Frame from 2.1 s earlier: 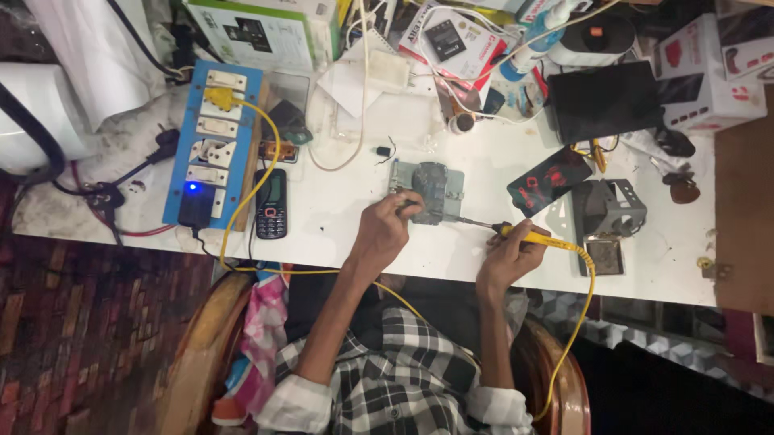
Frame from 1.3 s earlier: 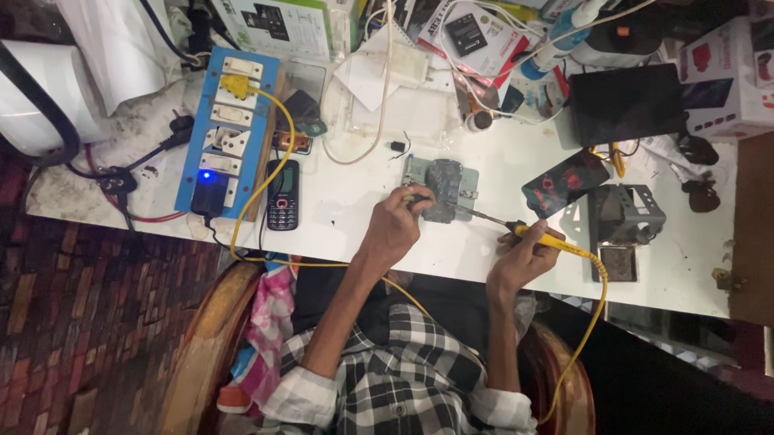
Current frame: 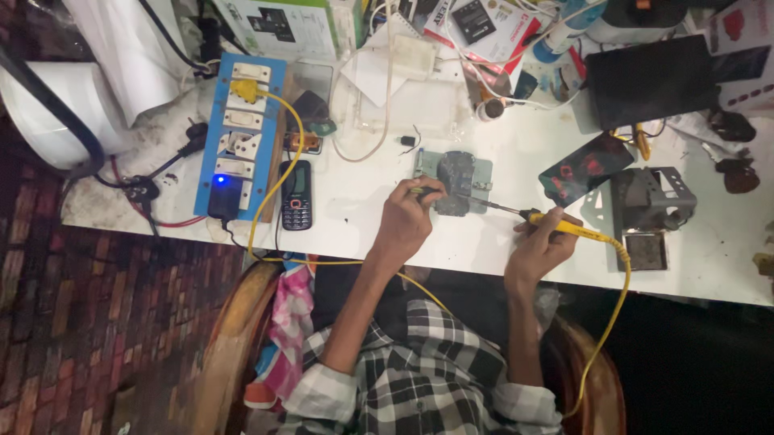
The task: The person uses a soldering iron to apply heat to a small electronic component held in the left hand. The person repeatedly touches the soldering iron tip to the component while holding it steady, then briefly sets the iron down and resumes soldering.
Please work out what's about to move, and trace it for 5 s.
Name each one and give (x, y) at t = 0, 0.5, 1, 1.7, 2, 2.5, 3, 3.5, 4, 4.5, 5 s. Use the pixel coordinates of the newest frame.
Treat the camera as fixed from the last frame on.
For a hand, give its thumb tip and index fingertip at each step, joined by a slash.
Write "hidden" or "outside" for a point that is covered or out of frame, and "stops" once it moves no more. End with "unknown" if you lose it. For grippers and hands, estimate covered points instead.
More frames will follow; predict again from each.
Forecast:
yellow soldering iron: (558, 225) (555, 226) (556, 228) (556, 227) (557, 227) (537, 217) (555, 224) (577, 227) (560, 227) stops
green-handled tweezers: (422, 191) (419, 192) (422, 192) (420, 191) (422, 186) (726, 143) (440, 185) (582, 187) (415, 186) stops
left hand: (432, 197)/(439, 199) (429, 199)/(440, 200) (429, 200)/(440, 200) (427, 200)/(438, 199) (439, 181)/(448, 189) (761, 192)/(772, 198) (447, 181)/(430, 164) (596, 216)/(593, 173) (427, 189)/(417, 176) (426, 195)/(410, 180) (428, 190)/(412, 174)

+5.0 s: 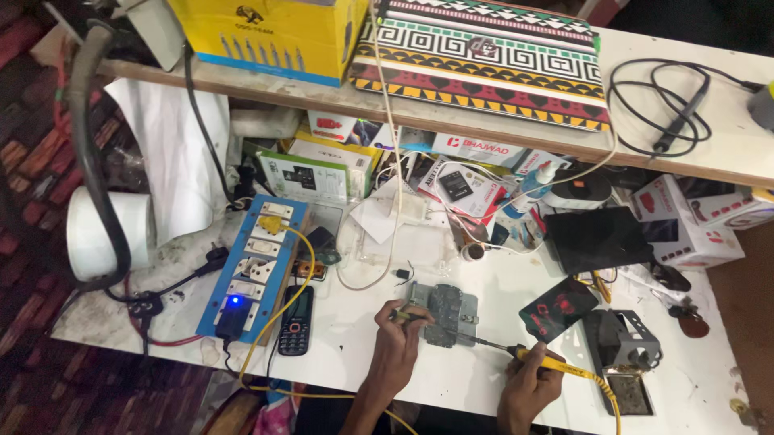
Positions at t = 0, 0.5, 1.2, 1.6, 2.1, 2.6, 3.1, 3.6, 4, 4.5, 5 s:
green-handled tweezers: (408, 317) (414, 328) (409, 325) (410, 330) (411, 331) (419, 332) (415, 324) stops
left hand: (419, 320)/(403, 303) (423, 331)/(422, 334) (422, 327)/(424, 332) (424, 331)/(422, 334) (423, 331)/(419, 333) (427, 332)/(416, 324) (424, 328)/(423, 323) (424, 329)/(425, 329) (419, 321)/(406, 315) (419, 323)/(396, 308) (424, 329)/(428, 329)

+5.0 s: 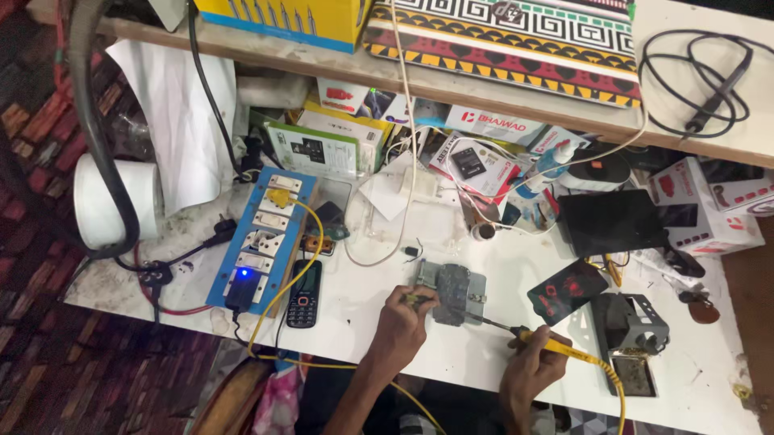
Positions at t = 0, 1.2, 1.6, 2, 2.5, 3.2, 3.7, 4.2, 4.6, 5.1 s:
right hand: (545, 329)/(539, 331) (553, 332)/(546, 334) (553, 331)/(545, 334) (554, 331)/(546, 332) (551, 331)/(546, 331) (553, 339)/(543, 340) (550, 335)/(544, 336) (550, 337)/(541, 337) (544, 336)/(527, 342) (553, 334)/(548, 334)

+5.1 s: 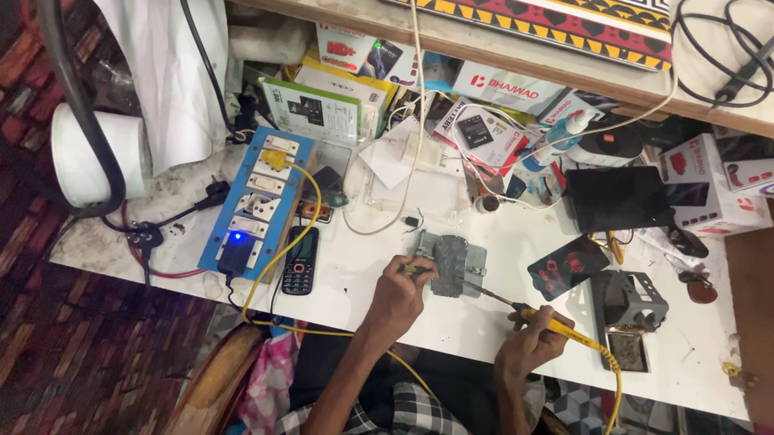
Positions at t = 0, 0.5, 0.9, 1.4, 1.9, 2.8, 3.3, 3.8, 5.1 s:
yellow soldering iron: (551, 324) (554, 321) (554, 322) (553, 322) (553, 324) (550, 328) (557, 334) (542, 340) (544, 331)
right hand: (550, 309)/(544, 309) (554, 306)/(548, 307) (554, 307)/(547, 307) (554, 307)/(546, 307) (550, 308)/(546, 307) (547, 311)/(545, 320) (553, 314)/(540, 323) (534, 323)/(541, 327) (535, 314)/(537, 315)

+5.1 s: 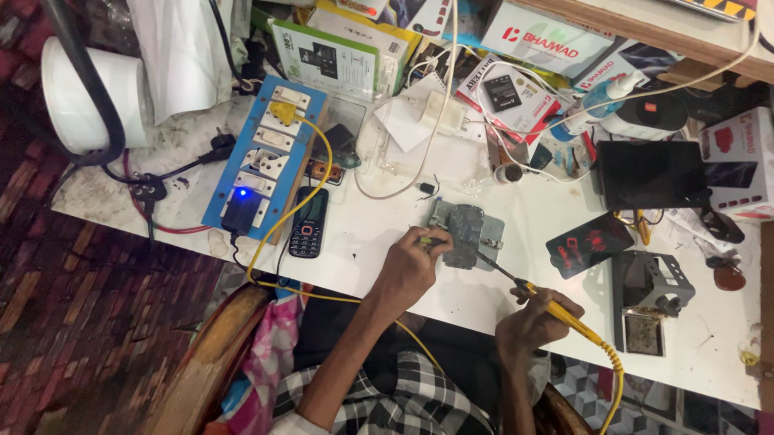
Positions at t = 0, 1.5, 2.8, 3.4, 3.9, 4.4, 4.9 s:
yellow soldering iron: (555, 309) (563, 305) (566, 305) (562, 309) (558, 307) (553, 315) (533, 327)
left hand: (438, 253)/(446, 251) (434, 245)/(441, 248) (438, 249)/(434, 245) (437, 249)/(431, 249) (436, 248)/(427, 246) (436, 247)/(429, 246) (440, 246)/(432, 241)
right hand: (547, 292)/(549, 292) (563, 288)/(551, 291) (565, 290)/(549, 290) (561, 295)/(561, 294) (554, 289)/(552, 292) (550, 300)/(551, 300) (524, 310)/(540, 316)

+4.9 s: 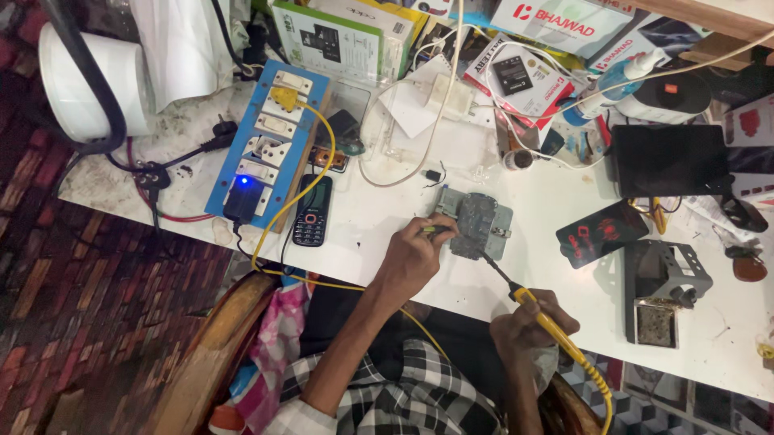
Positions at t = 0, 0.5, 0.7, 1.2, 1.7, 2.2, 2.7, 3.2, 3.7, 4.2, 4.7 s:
yellow soldering iron: (541, 317) (541, 316) (546, 315) (549, 312) (555, 310) (557, 312) (553, 309) (561, 312) (570, 291) (578, 290) (531, 327)
right hand: (532, 300)/(548, 306) (530, 299)/(544, 305) (534, 294)/(550, 302) (535, 295)/(552, 299) (549, 297)/(559, 296) (549, 298)/(560, 297) (545, 296)/(558, 294) (557, 297)/(567, 298) (565, 273)/(563, 278) (575, 273)/(572, 274) (520, 304)/(532, 302)

